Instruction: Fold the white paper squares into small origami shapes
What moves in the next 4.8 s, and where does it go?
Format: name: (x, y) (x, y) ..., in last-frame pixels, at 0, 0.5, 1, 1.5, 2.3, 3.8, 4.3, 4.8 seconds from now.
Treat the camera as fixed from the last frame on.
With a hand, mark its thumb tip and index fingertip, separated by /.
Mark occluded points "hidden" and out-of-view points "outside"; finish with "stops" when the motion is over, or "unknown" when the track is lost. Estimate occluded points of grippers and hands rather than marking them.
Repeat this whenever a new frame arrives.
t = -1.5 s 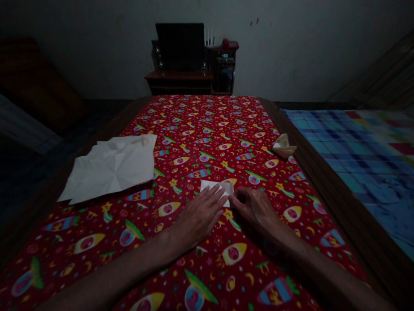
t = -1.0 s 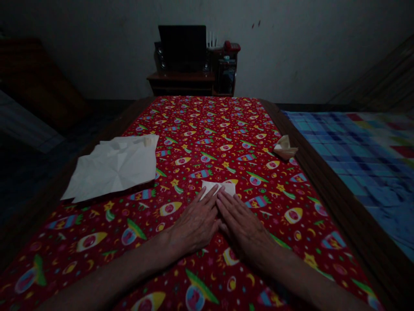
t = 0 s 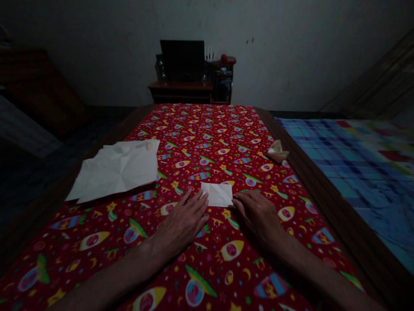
small folded white paper: (217, 194) (216, 197) (215, 194) (216, 203) (212, 200) (213, 201) (219, 201) (219, 203)
left hand: (209, 217)/(211, 204) (204, 214)/(213, 204) (207, 205)/(209, 206) (204, 215)/(211, 210) (204, 215)/(198, 221) (205, 232)/(212, 218) (203, 218)/(215, 211) (194, 229)/(217, 215)
right hand: (236, 202)/(235, 202) (230, 206)/(231, 209) (232, 206)/(231, 209) (227, 225)/(224, 225) (223, 215)/(224, 219) (236, 202)/(228, 191) (233, 210)/(230, 202) (238, 237)/(222, 226)

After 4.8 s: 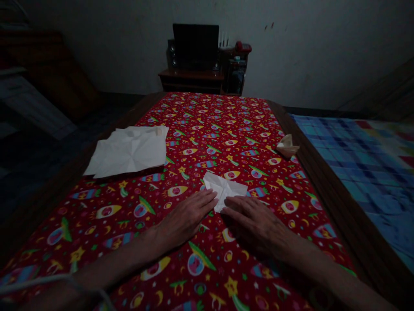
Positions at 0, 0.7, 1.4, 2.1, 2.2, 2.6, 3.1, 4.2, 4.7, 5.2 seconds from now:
left hand: (198, 212)/(220, 201) (204, 212)/(220, 202) (220, 211)/(217, 210) (219, 208)/(226, 204) (219, 208)/(226, 204) (218, 211)/(226, 205) (219, 210)/(224, 203) (219, 213)/(224, 202) (222, 211)/(225, 203) (219, 197)/(223, 195)
right hand: (239, 222)/(224, 211) (229, 196)/(231, 200) (231, 196)/(233, 201) (226, 194)/(231, 197) (226, 193)/(231, 196) (226, 192)/(232, 195) (234, 197)/(228, 190) (232, 218)/(225, 204) (235, 197)/(235, 186) (237, 192)/(236, 194)

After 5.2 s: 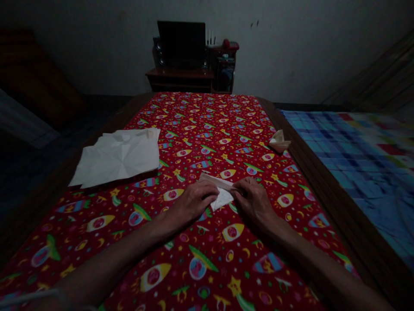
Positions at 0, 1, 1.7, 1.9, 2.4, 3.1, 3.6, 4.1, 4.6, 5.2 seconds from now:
left hand: (216, 197)/(220, 195) (203, 193)/(211, 191) (209, 188)/(206, 186) (213, 182)/(209, 183) (205, 200)/(208, 198) (205, 193)/(200, 199) (215, 210)/(228, 198) (216, 219)/(224, 199) (199, 198)/(204, 194) (200, 197)/(204, 199)
right hand: (234, 191)/(233, 193) (232, 198)/(233, 199) (232, 195)/(233, 173) (237, 190)/(236, 181) (240, 208)/(234, 206) (236, 195)/(242, 203) (236, 195)/(242, 202) (233, 215)/(222, 201) (221, 203)/(218, 200) (225, 200)/(220, 190)

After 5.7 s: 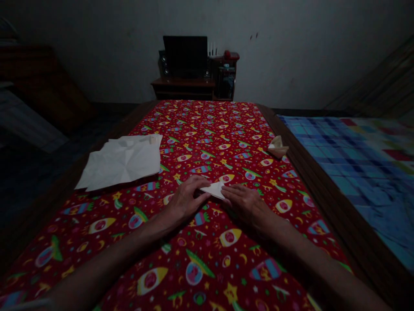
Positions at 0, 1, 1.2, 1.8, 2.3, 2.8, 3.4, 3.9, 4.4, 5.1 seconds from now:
small folded white paper: (216, 190) (217, 193) (220, 193) (218, 199) (217, 203) (217, 202) stops
left hand: (209, 193)/(212, 186) (214, 201)/(221, 195) (217, 200)/(226, 192) (203, 200)/(218, 188) (207, 201)/(219, 190) (207, 203)/(214, 196) (203, 206)/(208, 200) (209, 213)/(219, 203) (213, 212)/(223, 193) (209, 206)/(218, 195)
right hand: (226, 201)/(221, 196) (225, 195)/(224, 187) (225, 195)/(225, 187) (230, 197)/(224, 194) (228, 200)/(220, 194) (230, 203)/(223, 195) (236, 208)/(227, 198) (233, 212)/(223, 203) (228, 204)/(221, 197) (221, 202)/(219, 196)

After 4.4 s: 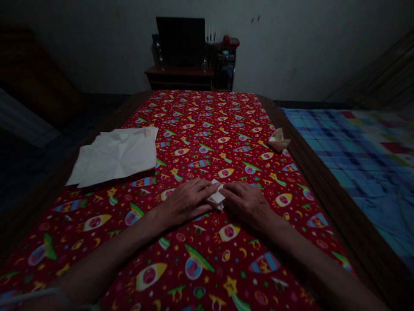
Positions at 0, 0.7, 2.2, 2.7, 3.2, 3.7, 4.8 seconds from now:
left hand: (212, 207)/(222, 187) (208, 201)/(217, 190) (214, 213)/(217, 207) (212, 223)/(219, 206) (209, 219)/(219, 197) (210, 213)/(220, 193) (206, 200)/(207, 201)
right hand: (227, 199)/(220, 192) (220, 197)/(218, 191) (228, 209)/(218, 201) (232, 217)/(217, 203) (229, 231)/(220, 204) (230, 220)/(219, 206) (225, 205)/(221, 204)

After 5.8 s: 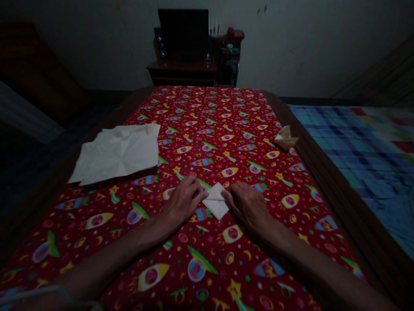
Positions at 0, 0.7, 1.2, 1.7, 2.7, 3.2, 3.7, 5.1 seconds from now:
small folded white paper: (217, 200) (215, 201) (217, 201) (213, 198) (222, 196) (225, 196) (223, 198) (221, 193)
left hand: (207, 192)/(201, 198) (199, 204)/(218, 192) (190, 208)/(208, 196) (190, 199)/(201, 196) (232, 198)/(231, 191) (216, 203)/(225, 193) (217, 203)/(223, 199) (213, 195)/(209, 200)
right hand: (225, 192)/(230, 198) (225, 214)/(217, 197) (234, 215)/(227, 203) (223, 208)/(213, 201) (232, 182)/(228, 191) (234, 186)/(236, 194) (236, 209)/(224, 203) (231, 192)/(236, 198)

